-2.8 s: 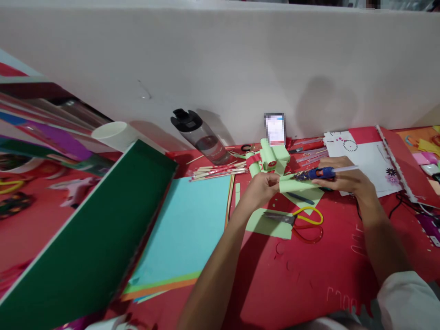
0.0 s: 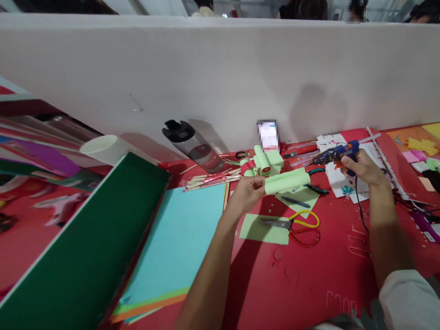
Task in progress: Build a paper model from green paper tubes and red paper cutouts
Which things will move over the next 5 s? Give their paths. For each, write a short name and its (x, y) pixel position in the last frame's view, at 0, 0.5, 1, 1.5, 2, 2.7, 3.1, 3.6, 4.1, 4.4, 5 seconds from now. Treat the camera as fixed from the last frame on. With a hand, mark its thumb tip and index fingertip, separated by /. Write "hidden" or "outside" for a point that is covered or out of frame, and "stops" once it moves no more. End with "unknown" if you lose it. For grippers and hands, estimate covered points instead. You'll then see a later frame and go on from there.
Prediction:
blue hot glue gun: (340, 153) (339, 151) (333, 160) (328, 167) (326, 169) (330, 166) stops

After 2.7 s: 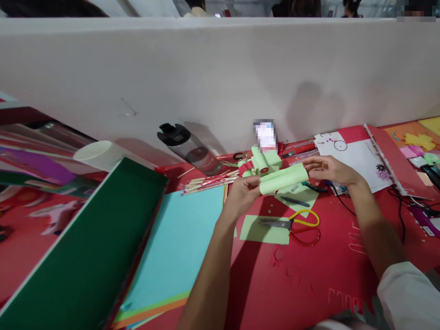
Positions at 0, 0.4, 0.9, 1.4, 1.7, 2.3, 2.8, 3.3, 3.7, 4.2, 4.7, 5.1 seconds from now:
light green paper tube: (283, 179) (285, 182) (288, 183) (287, 182) (283, 180) (283, 180) (283, 180) (285, 176) (285, 176) (286, 176) (293, 189) (293, 188)
left hand: (276, 188)/(269, 194) (274, 188)/(269, 192) (275, 190)/(269, 194) (275, 187)/(268, 194) (276, 189)/(270, 193) (275, 191)/(270, 193) (276, 190)/(271, 193) (271, 186)/(271, 191) (272, 185)/(270, 193) (273, 184)/(273, 188) (279, 188)/(279, 189) (280, 187)/(279, 189)
right hand: (307, 177)/(299, 166) (300, 186)/(288, 178) (296, 186)/(284, 178) (300, 185)/(287, 171) (306, 173)/(307, 168) (305, 167)/(302, 167) (305, 170)/(301, 168) (305, 169)/(306, 168) (303, 167)/(309, 166) (304, 168)/(301, 160) (301, 194)/(284, 177) (300, 193)/(284, 185)

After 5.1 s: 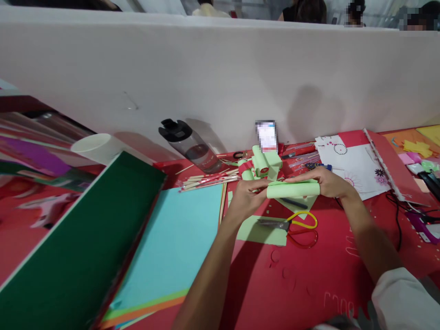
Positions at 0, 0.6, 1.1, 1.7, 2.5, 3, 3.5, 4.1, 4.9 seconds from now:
light green paper tube: (293, 190) (293, 190) (291, 188) (287, 191) (286, 181) (282, 178) (289, 183) (288, 188) (292, 179)
left hand: (280, 188)/(279, 189) (283, 191)/(283, 184) (280, 188)/(283, 184) (285, 196)/(286, 186) (276, 185)/(280, 178) (275, 185)/(278, 176) (279, 190)/(280, 180) (274, 191)/(279, 184) (272, 188)/(275, 182)
right hand: (300, 195)/(284, 186) (301, 193)/(283, 185) (300, 187)/(288, 182) (300, 184)/(290, 179) (300, 178)/(294, 174) (300, 171)/(298, 172) (303, 182)/(295, 179) (302, 187)/(293, 186) (313, 173)/(310, 173)

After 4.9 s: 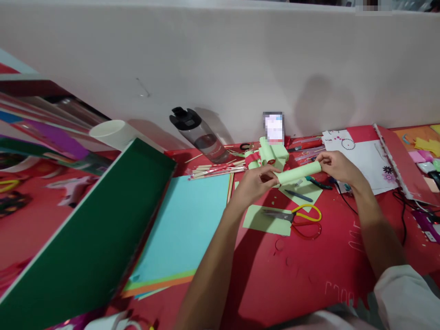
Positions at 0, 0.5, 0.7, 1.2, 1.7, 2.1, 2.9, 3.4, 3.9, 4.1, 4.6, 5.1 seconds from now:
light green paper tube: (298, 172) (296, 188) (295, 185) (299, 184) (307, 190) (298, 185) (285, 187) (282, 181) (282, 181) (284, 184) (289, 195) (285, 188)
left hand: (279, 180)/(281, 175) (305, 199)/(304, 178) (301, 191)/(300, 180) (298, 192)/(291, 185) (285, 193)/(282, 198) (276, 208)/(290, 196) (278, 191)/(282, 189) (264, 181)/(271, 180) (259, 180)/(263, 182) (262, 185)/(261, 189) (268, 193)/(266, 196) unknown
right hand: (319, 167)/(317, 167) (303, 181)/(297, 181) (304, 179)/(297, 178) (315, 176)/(303, 174) (320, 175)/(313, 179) (314, 172)/(309, 173) (300, 184)/(291, 186) (304, 175)/(299, 177) (304, 177)/(303, 181) (307, 179)/(306, 182) (306, 184)/(303, 186) (302, 179)/(298, 180)

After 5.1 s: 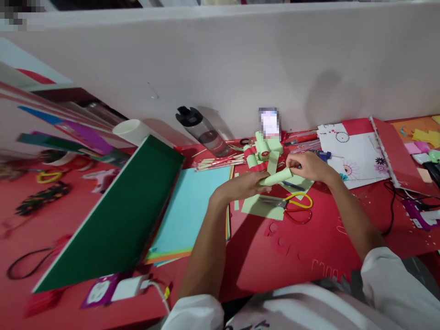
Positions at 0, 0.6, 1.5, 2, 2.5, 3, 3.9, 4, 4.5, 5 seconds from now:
light green paper tube: (276, 177) (280, 177) (272, 208) (270, 208) (291, 186) (299, 181) (296, 179) (292, 182) (285, 190) (286, 185)
yellow and red handled scissors: (285, 204) (285, 204) (284, 205) (283, 205) (307, 187) (312, 183) (314, 188) stops
wide light green paper rectangle: (263, 208) (263, 208) (261, 208) (258, 210) (238, 208) (228, 217) stops
narrow light green paper strip: (273, 162) (273, 162) (273, 162) (273, 162) (273, 162) (272, 164) (237, 186) (241, 185) (232, 188) (232, 188)
right hand: (292, 169)/(288, 170) (297, 186)/(280, 174) (283, 209)/(275, 203) (282, 210)/(274, 203) (305, 192)/(298, 186) (314, 189)/(307, 182) (307, 184)/(304, 180) (300, 189)/(298, 184) (291, 202)/(292, 198) (290, 199)/(293, 193)

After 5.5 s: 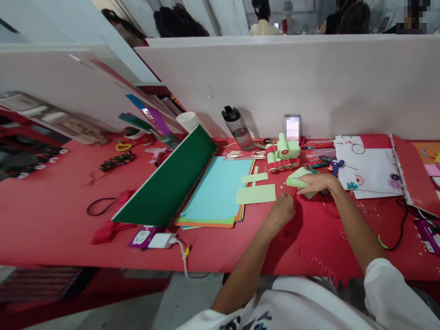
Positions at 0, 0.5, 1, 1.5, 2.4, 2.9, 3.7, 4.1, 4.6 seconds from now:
light green paper tube: (297, 182) (303, 179) (294, 173) (296, 165) (297, 171) (284, 182) (285, 187) (273, 197) (273, 197)
red paper sheet with cutouts: (306, 229) (288, 221) (286, 219) (286, 220) (290, 227) (284, 230) stops
left hand: (292, 205)/(294, 206) (271, 194)/(266, 194) (277, 188)/(272, 183) (279, 183)/(278, 182) (277, 184)/(283, 184) (267, 185)/(278, 182) (263, 185)/(275, 181) (265, 185)/(275, 182) (262, 183)/(268, 180)
right hand: (297, 196)/(301, 191) (300, 189)/(301, 185) (292, 185)/(290, 179) (291, 173)/(292, 170) (293, 177)/(294, 174) (284, 189)/(281, 183) (282, 196)/(275, 184) (280, 193)/(274, 184) (271, 204)/(260, 204)

